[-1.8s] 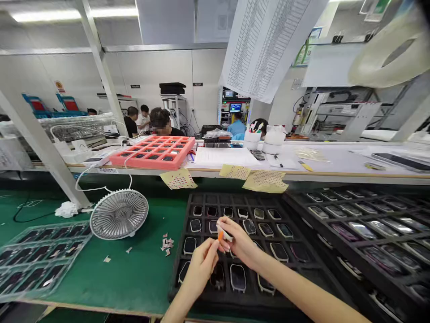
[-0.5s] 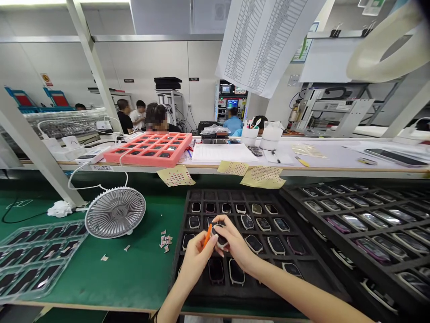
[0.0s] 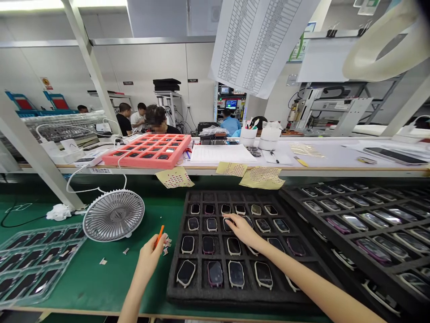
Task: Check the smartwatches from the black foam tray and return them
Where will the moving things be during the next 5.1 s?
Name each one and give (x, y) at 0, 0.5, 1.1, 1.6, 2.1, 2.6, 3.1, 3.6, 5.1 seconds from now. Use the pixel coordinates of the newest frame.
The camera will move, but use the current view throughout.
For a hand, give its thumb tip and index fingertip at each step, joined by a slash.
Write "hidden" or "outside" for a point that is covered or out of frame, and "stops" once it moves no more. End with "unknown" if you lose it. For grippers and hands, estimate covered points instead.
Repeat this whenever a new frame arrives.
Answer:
orange pry stick: (159, 237) (155, 245) (184, 239) (195, 234) (194, 236) (194, 236) (190, 235) (172, 248) (179, 236)
smartwatch with dark screen: (212, 223) (212, 223) (206, 222) (197, 230) (198, 231) (197, 232) (196, 229) (199, 223) hidden
left hand: (169, 234)/(162, 248) (160, 242)/(159, 245) (183, 241)/(187, 246) (194, 236)/(196, 251) (193, 238)/(196, 253) (193, 238)/(197, 252) (194, 234)/(195, 247) (178, 229)/(176, 242) (177, 243)/(183, 249)
right hand: (228, 217)/(223, 215) (234, 227)/(229, 218) (205, 227)/(202, 220) (195, 220)/(196, 224) (194, 219)/(197, 226) (194, 221)/(197, 228) (194, 219)/(195, 222) (199, 213)/(198, 216) (185, 215)/(190, 219)

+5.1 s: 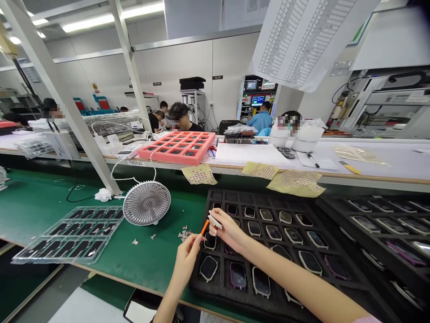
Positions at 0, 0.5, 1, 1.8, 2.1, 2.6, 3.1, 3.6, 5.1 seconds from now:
orange pry stick: (204, 231) (206, 231) (208, 234) (177, 225) (181, 239) (182, 237) (208, 242) (212, 243) (208, 232)
silver smartwatch: (215, 222) (213, 221) (215, 225) (217, 211) (216, 218) stops
silver smartwatch: (210, 240) (210, 240) (210, 240) (210, 240) (210, 240) (210, 240) (218, 227) (222, 232) (223, 234)
left hand: (202, 237)/(206, 243) (202, 239)/(208, 246) (204, 240)/(211, 249) (185, 228)/(180, 240) (183, 241)/(179, 251) (185, 238)/(184, 247) (205, 248)/(208, 261) (211, 248)/(214, 262) (210, 238)/(212, 252)
right hand: (211, 211)/(214, 216) (209, 210)/(211, 216) (209, 212)/(214, 224) (214, 210)/(213, 207) (214, 221)/(212, 217) (208, 242)/(205, 233) (216, 219)/(213, 219) (216, 220)/(217, 226) (220, 222)/(221, 226)

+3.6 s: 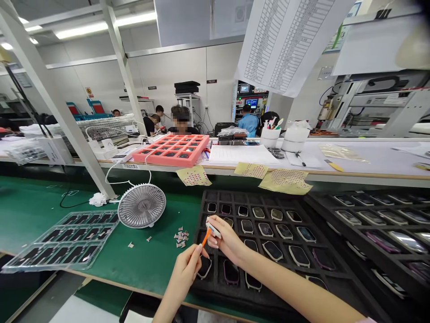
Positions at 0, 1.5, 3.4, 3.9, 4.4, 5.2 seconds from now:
orange pry stick: (205, 240) (202, 231) (181, 229) (181, 228) (179, 227) (219, 244)
silver smartwatch: (214, 230) (216, 232) (208, 238) stops
purple smartwatch: (224, 243) (224, 243) (224, 243) (224, 243) (224, 243) (233, 232)
left hand: (204, 245)/(207, 259) (203, 236)/(205, 250) (182, 232)/(182, 236) (182, 231)/(182, 235) (181, 232)/(182, 236) (217, 249)/(221, 262)

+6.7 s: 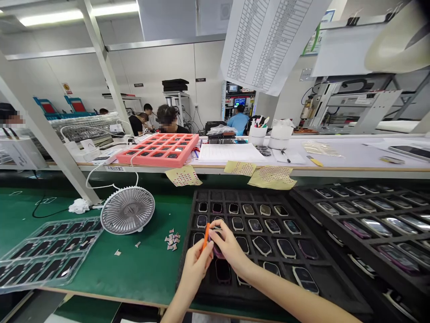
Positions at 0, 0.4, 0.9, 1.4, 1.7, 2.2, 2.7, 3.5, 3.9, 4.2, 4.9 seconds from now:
orange pry stick: (206, 237) (172, 238) (170, 238) (226, 252) (232, 252) (232, 252) (231, 250) (172, 237) (170, 242) (219, 247) (240, 255)
silver smartwatch: (262, 245) (262, 245) (262, 245) (262, 245) (262, 245) (262, 245) (262, 245) (262, 245) (262, 245) (259, 242) (248, 248)
left hand: (212, 240)/(207, 255) (177, 237)/(175, 249) (173, 238)/(172, 240) (224, 255)/(226, 270) (231, 255)/(233, 273) (230, 256)/(234, 274) (228, 252)/(231, 272) (178, 239)/(174, 251) (173, 242)/(172, 248) (216, 253)/(219, 266) (237, 259)/(240, 280)
right hand: (209, 228)/(211, 230) (217, 232)/(212, 231) (238, 241)/(235, 233) (237, 235)/(234, 234) (237, 230)/(237, 236) (236, 229)/(238, 239) (233, 229)/(235, 239) (241, 235)/(238, 237) (256, 237)/(256, 235) (251, 234)/(251, 236) (242, 229)/(244, 239)

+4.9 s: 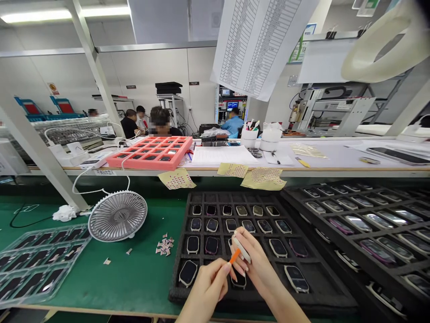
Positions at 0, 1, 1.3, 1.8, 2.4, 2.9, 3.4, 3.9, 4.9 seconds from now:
orange pry stick: (234, 257) (172, 242) (158, 249) (200, 231) stops
silver smartwatch: (241, 249) (252, 238) (254, 244) (255, 247) stops
stack of silver and purple smartwatches: hidden hidden hidden hidden (294, 239) (306, 243) (305, 279) (276, 277) (214, 268)
left hand: (230, 261)/(234, 282) (182, 242)/(178, 256) (162, 245)/(161, 251) (248, 234)/(248, 231) (301, 252)/(297, 233) (307, 255)/(311, 243) (307, 293)/(308, 276) (272, 285)/(279, 270) (211, 284)/(209, 241)
right hand: (235, 231)/(237, 241) (248, 229)/(246, 229) (250, 236)/(245, 239) (307, 253)/(298, 241) (365, 289)/(351, 276) (384, 299)/(366, 285) (374, 296)/(358, 285) (357, 288)/(342, 279) (211, 255)/(207, 243)

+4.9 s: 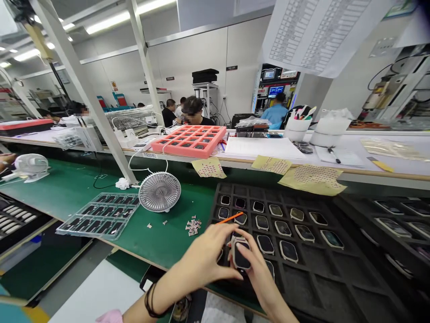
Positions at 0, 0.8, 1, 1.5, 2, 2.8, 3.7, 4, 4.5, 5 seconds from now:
stack of silver and purple smartwatches: (241, 253) (242, 243) (242, 242) (240, 251) (240, 261) (230, 276) (236, 254) (236, 248) stops
left hand: (236, 266)/(238, 228) (198, 218)/(200, 221) (205, 219)/(209, 219) (221, 258)/(227, 262) (225, 269)/(228, 273) (223, 292)/(216, 269) (192, 223)/(192, 224) (191, 220)/(191, 223) (222, 235)/(224, 235) (222, 235)/(224, 236)
right hand: (239, 241)/(235, 230) (245, 230)/(232, 228) (243, 229)/(230, 227) (239, 234)/(221, 230) (236, 242)/(218, 237) (227, 258)/(216, 251) (237, 238)/(233, 226) (238, 233)/(235, 221) (234, 237)/(239, 221) (236, 242)/(240, 223)

